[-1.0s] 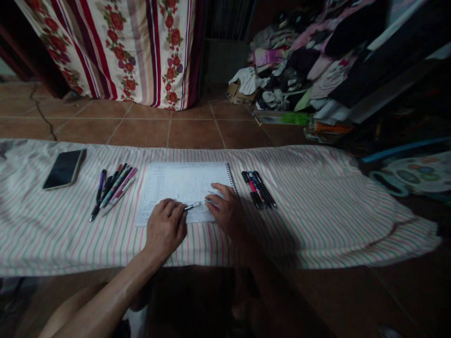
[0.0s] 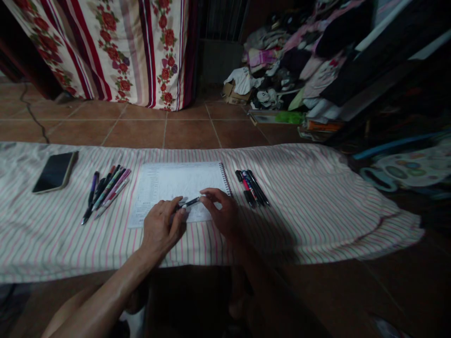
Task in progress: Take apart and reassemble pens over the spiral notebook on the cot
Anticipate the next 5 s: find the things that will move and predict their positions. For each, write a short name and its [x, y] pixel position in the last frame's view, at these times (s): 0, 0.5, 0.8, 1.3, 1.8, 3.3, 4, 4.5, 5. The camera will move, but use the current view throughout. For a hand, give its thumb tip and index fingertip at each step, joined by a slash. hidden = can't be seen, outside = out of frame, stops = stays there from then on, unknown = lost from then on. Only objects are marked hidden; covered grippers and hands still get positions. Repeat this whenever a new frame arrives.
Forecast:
black and clear pen barrel: [186, 205] [182, 196] [180, 195] [182, 197] [177, 196] [169, 192] [153, 196] [157, 198] [161, 199]
left hand: [183, 210]/[182, 199] [179, 196]/[174, 194] [179, 195]/[168, 190] [186, 198]/[181, 194] [188, 198]/[184, 195] [176, 190]/[172, 195] [160, 195]/[153, 190] [165, 195]/[160, 187] [164, 198]/[163, 191]
right hand: [201, 197]/[200, 194] [200, 194]/[198, 192] [200, 194]/[197, 191] [198, 198]/[196, 195] [198, 199]/[195, 196] [207, 193]/[205, 191] [209, 192]/[208, 190] [206, 194]/[205, 193] [201, 199]/[198, 196]

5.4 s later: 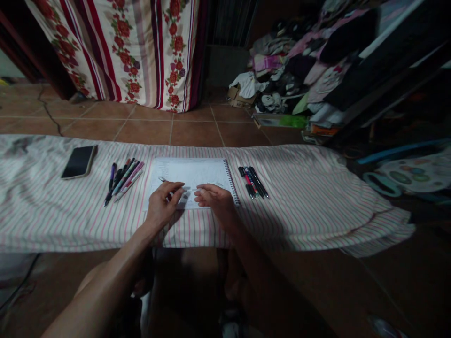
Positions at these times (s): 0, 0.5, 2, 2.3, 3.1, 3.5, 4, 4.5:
thin white ink refill: [196, 192] [188, 195] [202, 190] [196, 187] [196, 179] [207, 176] [211, 178] [205, 178]
left hand: [182, 189]/[185, 186] [185, 195]/[186, 193] [174, 192]/[172, 194] [173, 192]/[171, 194] [173, 188]/[172, 190] [177, 187]/[176, 187] [176, 188]/[175, 187] [179, 190]/[178, 189]
right hand: [200, 190]/[197, 188] [190, 195]/[186, 192] [201, 191]/[199, 191] [203, 187]/[202, 188] [201, 184]/[196, 179] [213, 173]/[211, 171] [218, 169]/[214, 171] [205, 175]/[204, 172]

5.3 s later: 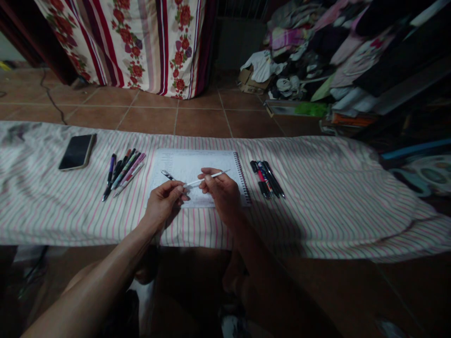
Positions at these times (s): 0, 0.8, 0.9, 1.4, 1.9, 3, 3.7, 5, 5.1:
right hand: [205, 176]/[202, 172] [204, 176]/[201, 173] [204, 175]/[201, 173] [205, 176]/[201, 173] [205, 175]/[201, 173] [201, 178]/[197, 175] [200, 179]/[196, 179] [198, 182]/[195, 184] [198, 182]/[195, 185]

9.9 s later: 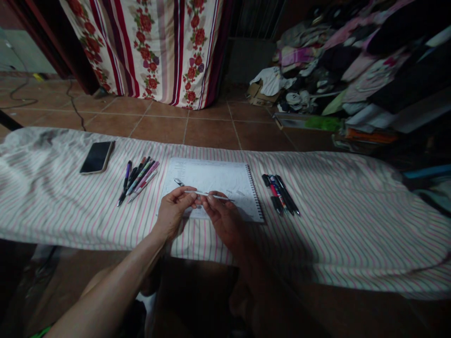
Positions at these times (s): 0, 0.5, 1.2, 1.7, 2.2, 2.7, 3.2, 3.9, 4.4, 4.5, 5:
thin white ink refill: [214, 196] [214, 198] [209, 204] [213, 208] [217, 206] [221, 205] [220, 205] [215, 206] [213, 205] stops
left hand: [199, 195]/[197, 191] [200, 198]/[198, 195] [207, 203]/[204, 203] [210, 208]/[210, 204] [209, 205]/[208, 196] [199, 192]/[197, 201] [203, 202]/[204, 198] [205, 204]/[204, 201] [207, 206]/[207, 202] stops
right hand: [208, 196]/[211, 195] [206, 197]/[209, 196] [207, 207]/[203, 199] [215, 209]/[209, 208] [216, 208]/[211, 206] [217, 205]/[213, 204] [217, 204]/[212, 203] [213, 205]/[208, 205] [213, 206]/[208, 206] [213, 207]/[208, 207] [213, 207]/[210, 209]

